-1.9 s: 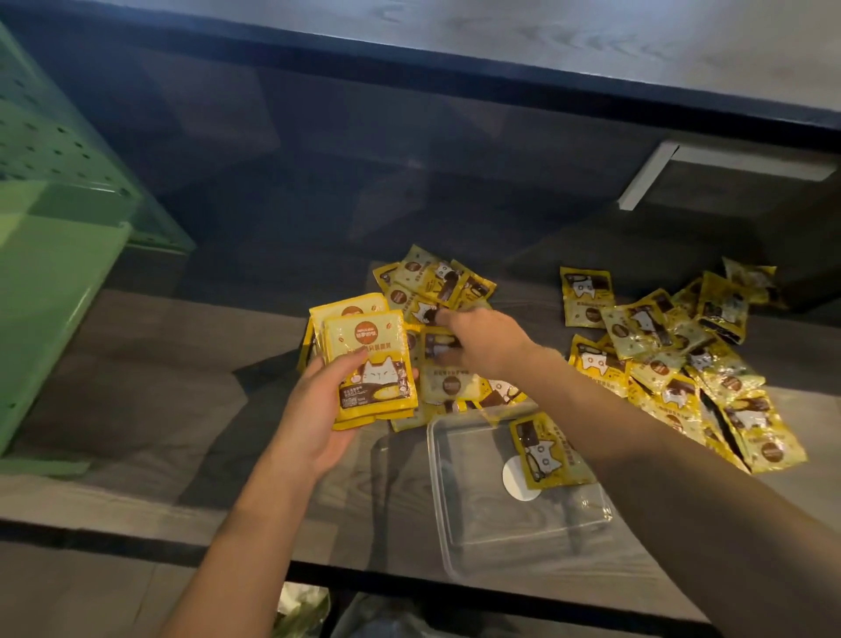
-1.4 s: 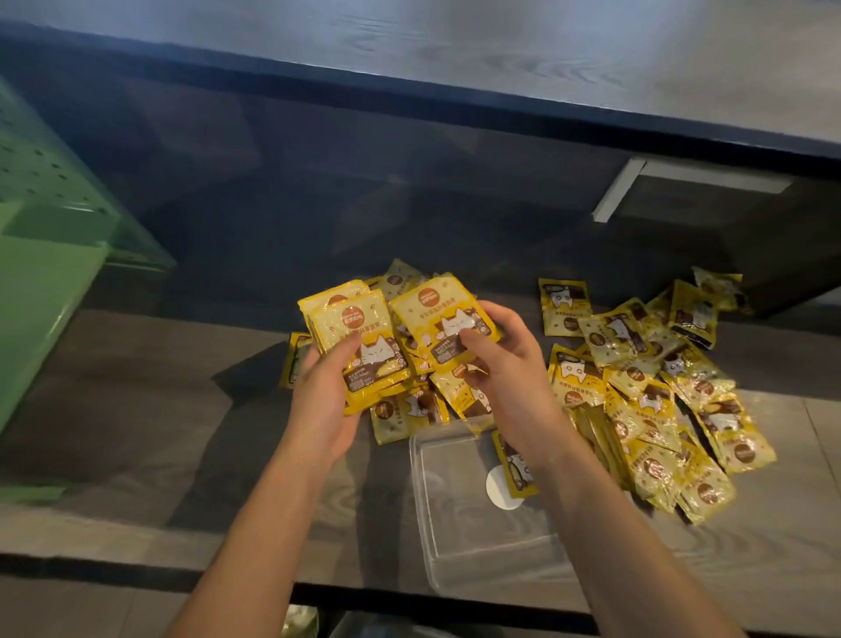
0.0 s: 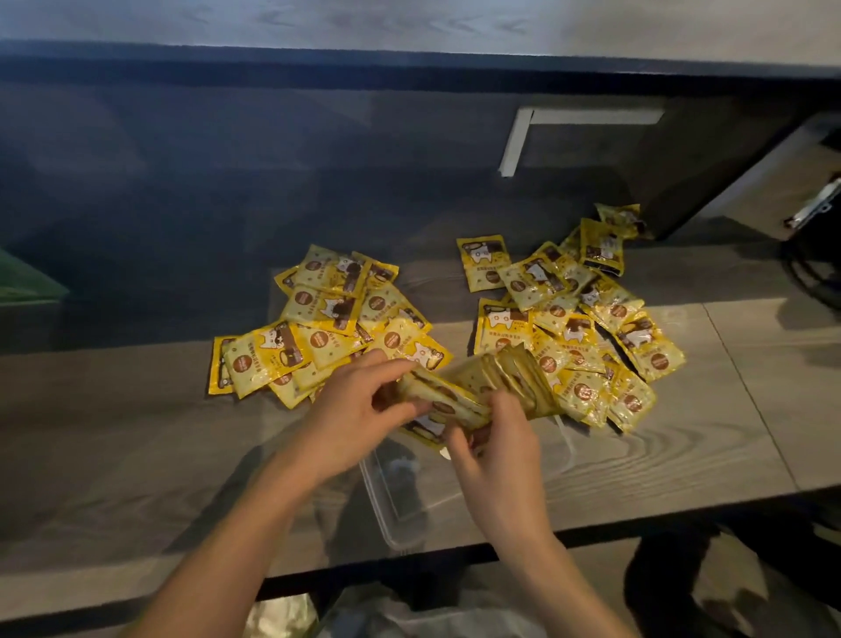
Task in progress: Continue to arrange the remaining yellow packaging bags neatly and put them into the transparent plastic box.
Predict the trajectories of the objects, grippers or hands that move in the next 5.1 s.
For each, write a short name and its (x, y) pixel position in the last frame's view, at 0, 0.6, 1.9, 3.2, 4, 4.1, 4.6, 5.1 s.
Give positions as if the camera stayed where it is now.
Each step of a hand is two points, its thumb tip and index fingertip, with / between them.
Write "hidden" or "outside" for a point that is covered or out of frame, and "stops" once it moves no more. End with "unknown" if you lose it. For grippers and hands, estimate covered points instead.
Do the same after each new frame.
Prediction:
transparent plastic box: (463, 460) (463, 460) (435, 450) (448, 423) stops
stack of yellow packets: (443, 397) (471, 416) (473, 418) (462, 399) (477, 401) stops
left hand: (431, 401)/(424, 384) (448, 402)/(460, 356) (463, 458)/(393, 377) (407, 424)/(439, 332) (418, 435)/(437, 335) (416, 436)/(438, 335) (412, 429)/(436, 334) (420, 430)/(440, 335)
right hand: (447, 424)/(462, 409) (461, 434)/(476, 419) (452, 428)/(450, 383) (451, 419)/(460, 383) (465, 424)/(484, 361) (462, 428)/(485, 361) (445, 434)/(485, 353) (441, 431)/(484, 349)

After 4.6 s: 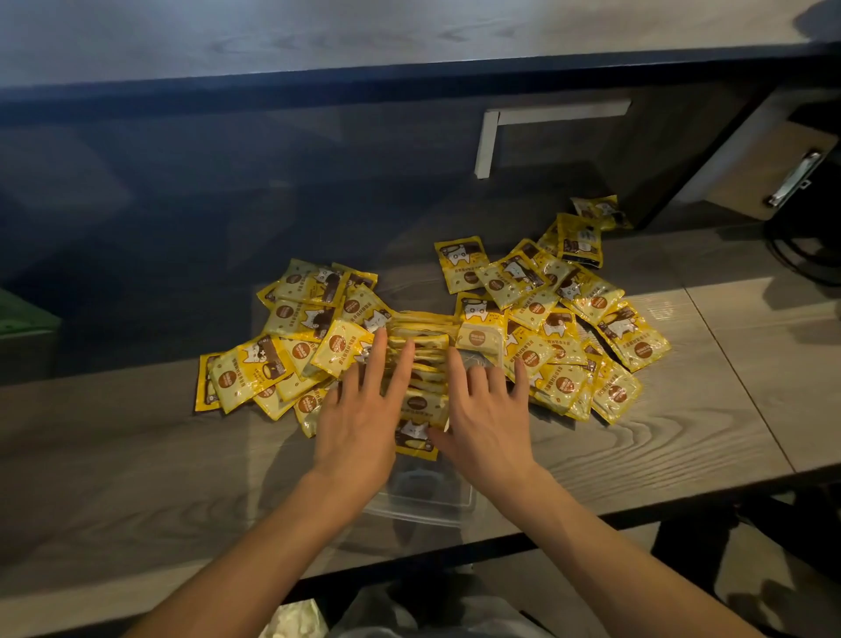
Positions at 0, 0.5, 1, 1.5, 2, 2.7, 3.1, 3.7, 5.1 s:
stack of yellow packets: (423, 399) (424, 396) (454, 390) (490, 382) stops
stack of yellow packets: hidden hidden hidden hidden (596, 326) (520, 332) (479, 321) (513, 327) (489, 340)
yellow cat-print packet: hidden hidden hidden hidden hidden (560, 361) (534, 363) (603, 317) (501, 339)
yellow cat-print packet: hidden hidden hidden hidden hidden hidden hidden (559, 388) (538, 377)
left hand: (394, 433)/(405, 337) (403, 433)/(411, 338) (465, 409)/(455, 336) (545, 376)/(540, 346) (560, 353)/(553, 319) (523, 337)/(517, 336) (484, 319)/(482, 314) (514, 329)/(516, 312) (492, 335)/(493, 322)
right hand: (428, 435)/(461, 353) (423, 433)/(459, 349) (505, 367)/(529, 334) (552, 335)/(586, 352) (605, 316)/(613, 319) (568, 302)/(570, 324) (512, 354)/(551, 344) (582, 324)/(586, 268) (544, 396)/(571, 376)

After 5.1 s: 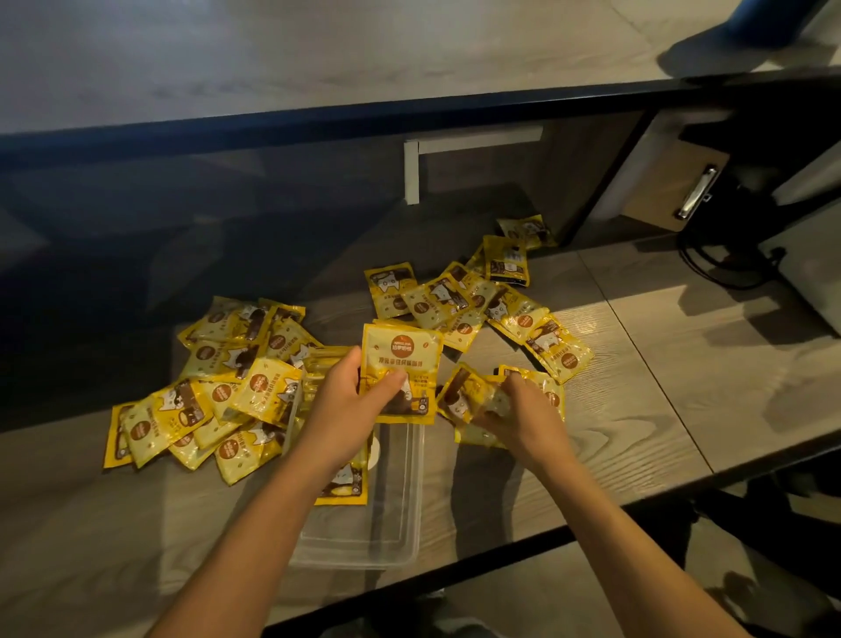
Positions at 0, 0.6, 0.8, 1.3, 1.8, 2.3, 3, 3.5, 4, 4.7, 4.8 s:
stack of yellow packets: (399, 372) (378, 355) (349, 352) (392, 383) (381, 382) (393, 378) (377, 422) (394, 404) (426, 377) (391, 362) (382, 360)
yellow cat-print packet: (401, 374) (378, 357) (347, 356) hidden hidden hidden hidden hidden hidden hidden hidden
yellow cat-print packet: (470, 399) (467, 334) (450, 332) (395, 375) (377, 376) (390, 375) hidden hidden hidden hidden hidden
yellow cat-print packet: (478, 429) (478, 429) (478, 429) (478, 429) (487, 406) (486, 379) (417, 408) (404, 405) (442, 379) (401, 360) (390, 357)
yellow cat-print packet: (539, 392) (539, 392) (539, 392) (539, 392) (539, 392) (539, 392) (539, 392) (539, 392) (516, 396) (491, 343) (484, 348)
left hand: (402, 367)/(403, 353) (377, 344)/(381, 331) (348, 340)/(354, 328) (389, 366)/(394, 351) (375, 372)/(383, 359) (389, 367)/(391, 355) (368, 385)/(384, 365) (397, 380)/(406, 364) (421, 359)/(427, 351) (386, 343)/(391, 340) (376, 340)/(381, 337)
right hand: (472, 419)/(498, 397) (483, 320)/(486, 309) (468, 305)/(463, 295) (388, 345)/(399, 319) (478, 413)/(527, 406) (484, 383)/(492, 361) (413, 366)/(382, 326) (410, 345)/(415, 329) (505, 415)/(547, 400) (484, 355)/(472, 294) (480, 353)/(477, 291)

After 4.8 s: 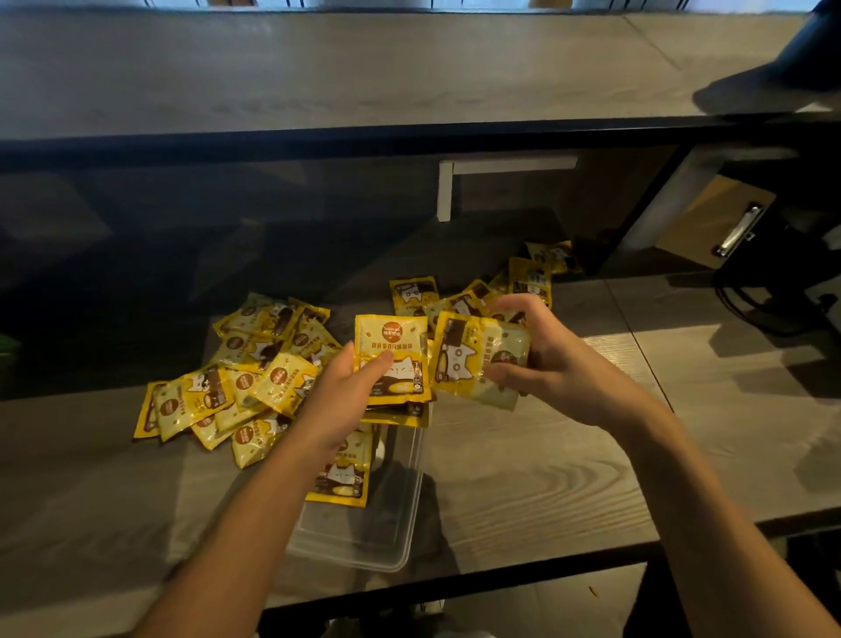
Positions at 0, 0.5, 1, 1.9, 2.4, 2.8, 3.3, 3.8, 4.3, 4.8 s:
stack of yellow packets: (393, 366) (377, 382) (354, 401) (342, 462) (334, 483) (336, 497) (337, 490) (337, 489) (337, 480) (331, 470)
yellow cat-print packet: (480, 358) (389, 391) (271, 403) hidden hidden hidden hidden hidden hidden hidden
left hand: (389, 345)/(394, 344) (378, 364)/(395, 354) (337, 394)/(351, 384) (329, 484)/(333, 442) (312, 505)/(315, 475) (313, 514)/(317, 443) (322, 519)/(318, 425) (318, 512)/(324, 412) (327, 515)/(310, 398) (319, 499)/(273, 393)
right hand: (484, 367)/(486, 306) (415, 369)/(406, 302) (333, 372)/(380, 340) (337, 472)/(342, 448) (318, 502)/(324, 470) (325, 513)/(340, 459) (333, 515)/(343, 460) (335, 492)/(345, 452) (317, 512)/(353, 405) (329, 509)/(356, 423)

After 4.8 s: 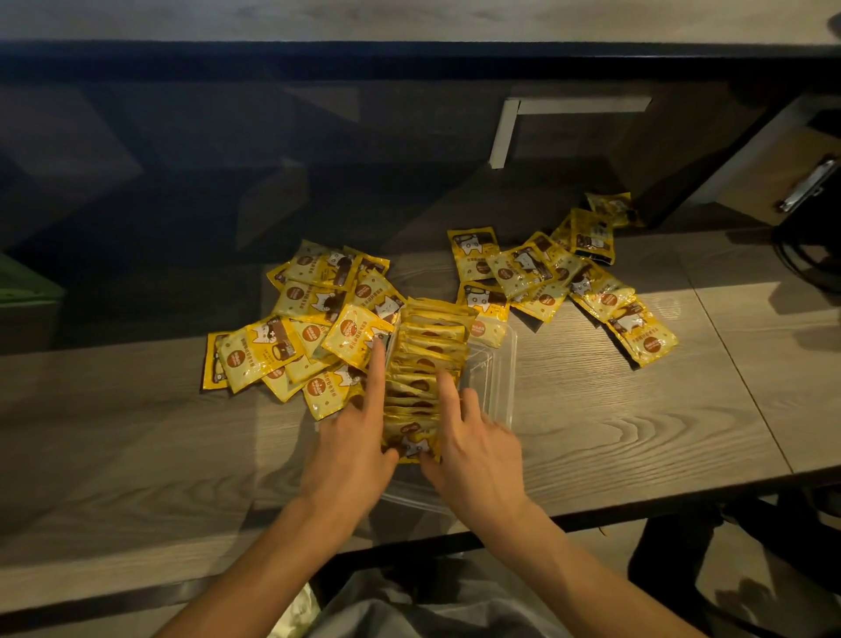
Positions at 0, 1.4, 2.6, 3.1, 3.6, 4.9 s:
stack of yellow packets: (413, 421) (427, 430) (464, 410) stops
yellow cat-print packet: (643, 332) (643, 332) (631, 333) (615, 337) (574, 329) (524, 285)
left hand: (404, 448)/(369, 343) (429, 430)/(414, 338) (598, 338)/(589, 302) (605, 343)/(617, 269) (572, 332)/(570, 314) (514, 285)/(519, 291)
right hand: (416, 457)/(444, 375) (428, 440)/(447, 364) (625, 334)/(673, 339) (615, 337)/(609, 307) (609, 276)/(601, 266) (641, 270)/(629, 273)

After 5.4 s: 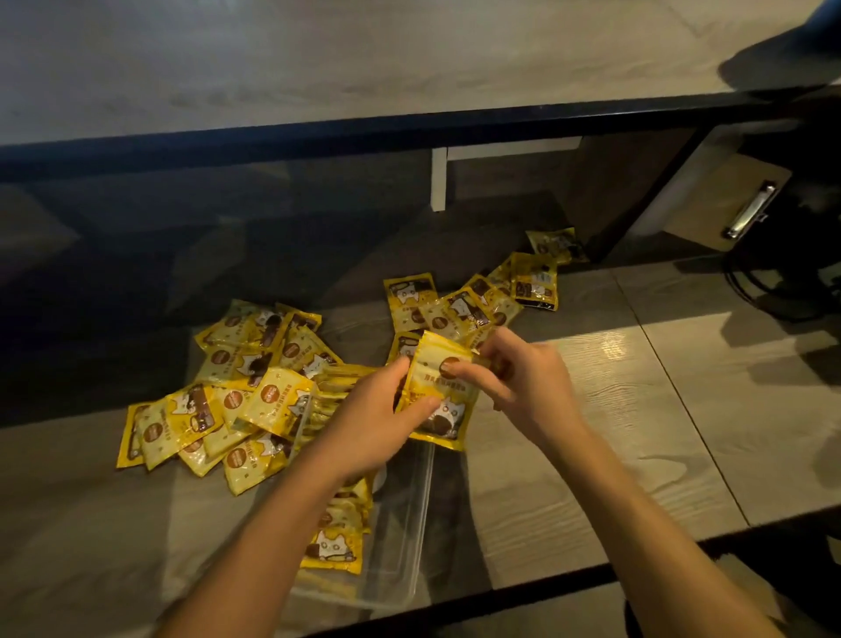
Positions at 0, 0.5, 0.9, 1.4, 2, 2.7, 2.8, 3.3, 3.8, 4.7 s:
yellow cat-print packet: (427, 388) (408, 338) (406, 336) (393, 345) (414, 361) (403, 325) (403, 326) (388, 339) (371, 367) (413, 416)
yellow cat-print packet: (440, 391) (409, 345) (406, 343) (394, 348) hidden hidden hidden hidden hidden hidden
yellow cat-print packet: (457, 317) (460, 316) (460, 327) (481, 341) (423, 357) (407, 331) (407, 331) (390, 339) hidden hidden
yellow cat-print packet: (490, 301) (490, 301) (490, 301) (490, 301) (490, 301) (489, 310) (491, 303) (472, 297) (408, 388) (416, 434)
left hand: (441, 393)/(443, 369) (408, 342)/(406, 330) (405, 341)/(401, 332) (396, 345)/(393, 338) (418, 358)/(408, 345) (395, 323)/(400, 325) (394, 324)/(400, 325) (380, 330)/(390, 328) (376, 364)/(387, 380) (404, 407)/(400, 363)
right hand: (455, 366)/(481, 368) (465, 321)/(452, 286) (468, 329)/(457, 292) (476, 334)/(464, 318) (420, 356)/(421, 348) (503, 324)/(513, 325) (515, 318)/(517, 315) (501, 270)/(490, 267) (413, 344)/(421, 330) (427, 392)/(427, 374)

